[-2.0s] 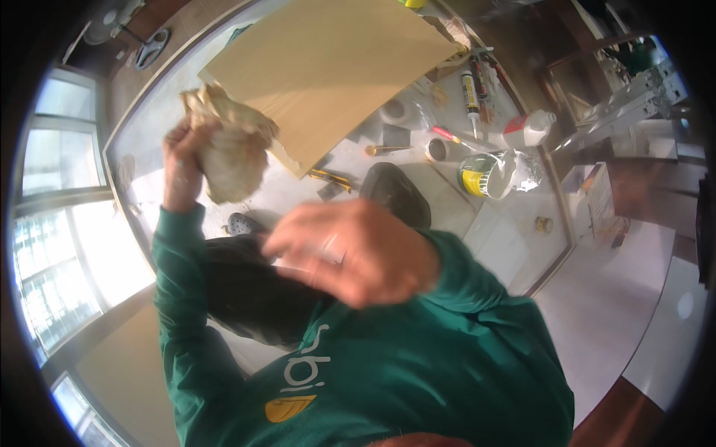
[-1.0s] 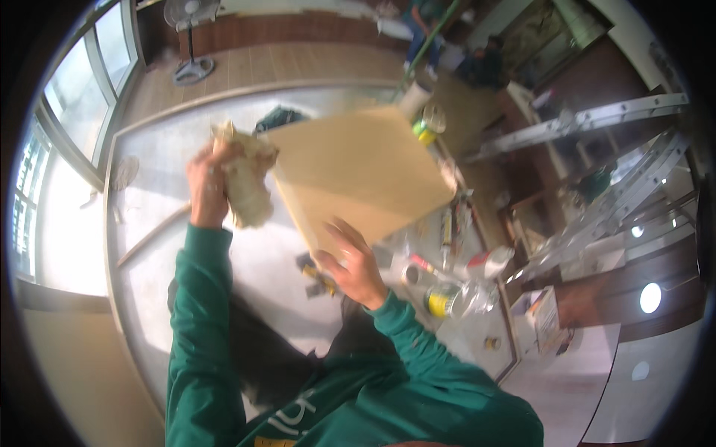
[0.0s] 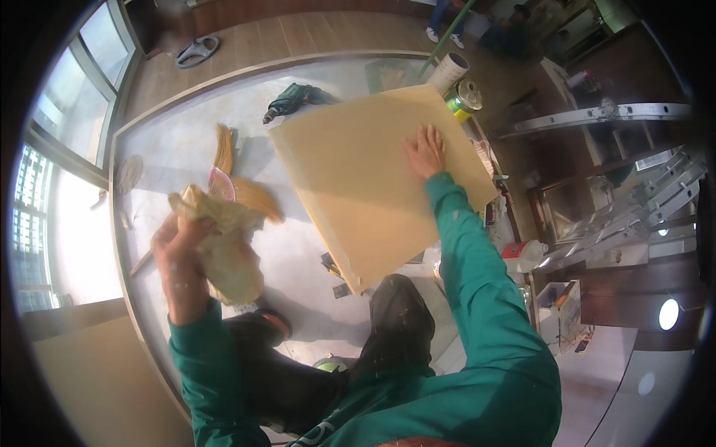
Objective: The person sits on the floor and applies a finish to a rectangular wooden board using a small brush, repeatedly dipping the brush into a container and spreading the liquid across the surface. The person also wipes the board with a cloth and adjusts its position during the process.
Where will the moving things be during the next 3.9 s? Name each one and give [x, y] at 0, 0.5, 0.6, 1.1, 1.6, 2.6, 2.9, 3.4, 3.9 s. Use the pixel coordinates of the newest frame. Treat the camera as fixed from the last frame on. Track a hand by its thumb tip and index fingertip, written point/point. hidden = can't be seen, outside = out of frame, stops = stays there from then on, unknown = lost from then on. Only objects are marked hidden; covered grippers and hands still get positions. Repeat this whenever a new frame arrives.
crumpled beige cloth: [226, 244] [240, 195] [246, 190] [206, 204] [172, 198] [188, 194] [204, 192] [187, 200] [211, 184]
left hand: [200, 226]/[209, 207] [213, 175]/[220, 164] [226, 168]/[234, 158] [184, 177]/[193, 172] [146, 177]/[154, 167] [151, 181]/[167, 159] [167, 169]/[181, 153] [162, 180]/[170, 167] [191, 165]/[195, 146]
right hand: [402, 140]/[421, 124] [377, 124]/[384, 101] [404, 104]/[421, 92] [294, 146]/[299, 122] [278, 146]/[284, 122] [424, 232]/[437, 209] [399, 277]/[414, 251] [425, 191]/[451, 179] [457, 162]/[479, 162]

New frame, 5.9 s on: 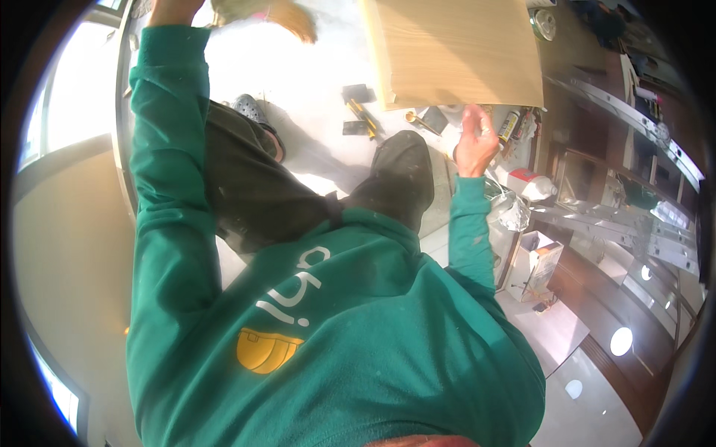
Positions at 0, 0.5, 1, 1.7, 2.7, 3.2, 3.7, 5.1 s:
crumpled beige cloth: [237, 9] [214, 0] outside hidden hidden hidden hidden outside
right hand: [457, 108]/[470, 94] [413, 121]/[443, 94] [402, 124]/[435, 99] [462, 111]/[491, 98] [466, 116]/[483, 99] [452, 121]/[471, 100] [441, 121]/[461, 96] [495, 93]/[483, 99]

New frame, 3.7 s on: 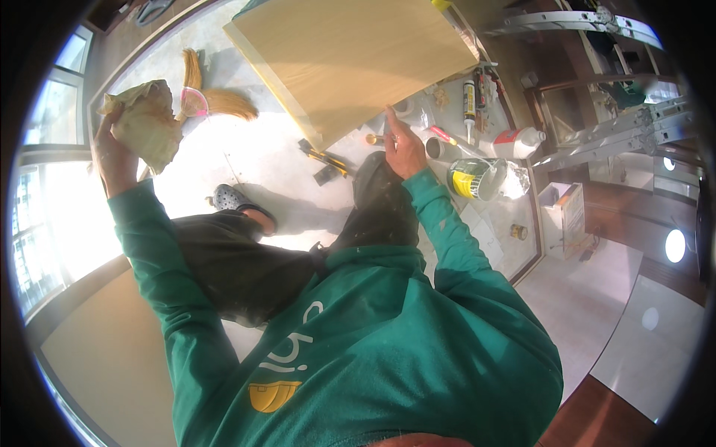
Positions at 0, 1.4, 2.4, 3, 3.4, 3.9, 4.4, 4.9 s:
crumpled beige cloth: hidden [151, 118] [147, 124] [142, 126] [142, 123] [157, 139] [188, 137] [312, 173]
right hand: [390, 135]/[393, 103] [428, 81]/[423, 92] [413, 94]/[412, 99] [424, 99]/[425, 84] [405, 130]/[404, 114] [364, 130]/[365, 116] [319, 145]/[314, 113] [315, 151]/[317, 125]

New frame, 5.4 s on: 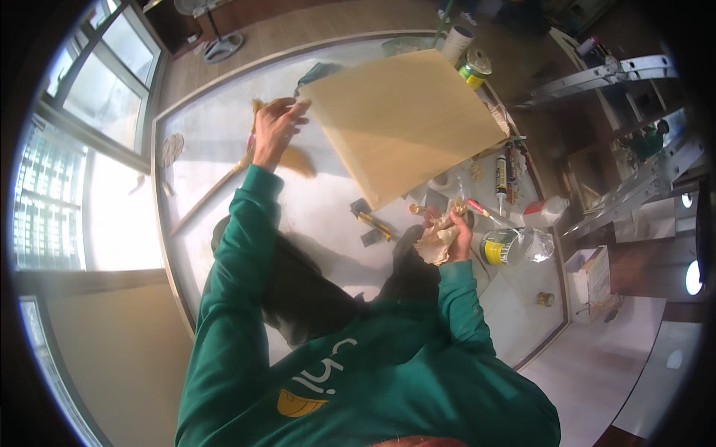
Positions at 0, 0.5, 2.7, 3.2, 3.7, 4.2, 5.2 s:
crumpled beige cloth: [440, 235] [491, 178] [485, 200] [484, 163] [479, 149] [473, 150] [460, 215]
rectangular wooden board: [401, 121] [397, 122] [392, 94] [392, 94] [396, 104] stops
left hand: [305, 102]/[297, 103] [294, 105]/[286, 118] [230, 210]/[241, 209] [243, 90]/[243, 92] [310, 55]/[308, 53] [330, 21]/[327, 27] [369, 153]/[372, 148]
right hand: [451, 212]/[438, 205] [497, 159]/[484, 153] [493, 183]/[482, 181] [489, 144]/[478, 145] [480, 125]/[470, 128] [472, 136]/[468, 137] [466, 197]/[456, 199]

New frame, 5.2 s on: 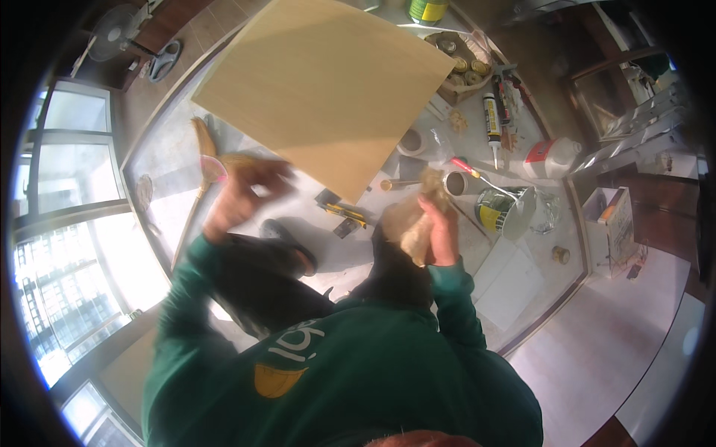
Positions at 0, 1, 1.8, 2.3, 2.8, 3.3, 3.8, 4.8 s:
crumpled beige cloth: [420, 218] [168, 190] [154, 227] [149, 231] [151, 215] [150, 217] [152, 211] [167, 222]
left hand: [281, 180]/[289, 165] [140, 182]/[147, 165] [125, 205]/[128, 197] [124, 213]/[127, 206] [130, 203]/[131, 194] [129, 206]/[136, 196] [137, 201]/[138, 192] [131, 193]/[134, 191]
right hand: [424, 195]/[415, 194] [382, 212]/[388, 182] [386, 204]/[379, 174] [307, 172]/[302, 134] [289, 153]/[276, 120] [371, 209]/[363, 179] [324, 135]/[328, 111] [336, 164]/[336, 107]

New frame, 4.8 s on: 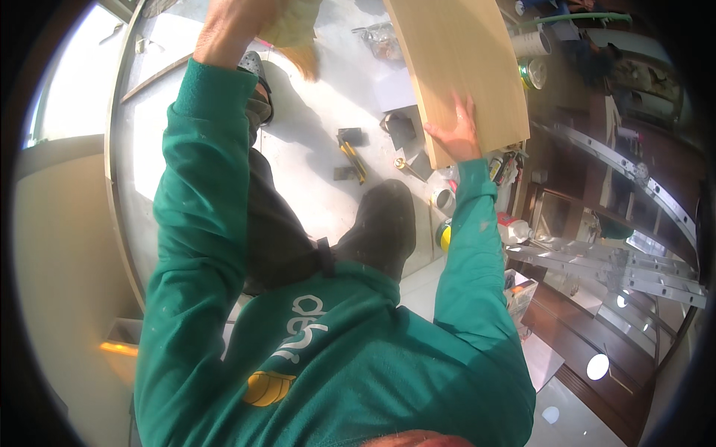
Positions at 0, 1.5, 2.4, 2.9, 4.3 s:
crumpled beige cloth: [291, 20] [279, 21] outside [314, 4] [357, 39]
left hand: outside outside outside outside [387, 8]/outside
right hand: [424, 126]/[455, 92] [422, 74]/[436, 61] [435, 195]/[457, 180] [465, 165]/[488, 140] [339, 136]/[343, 134]

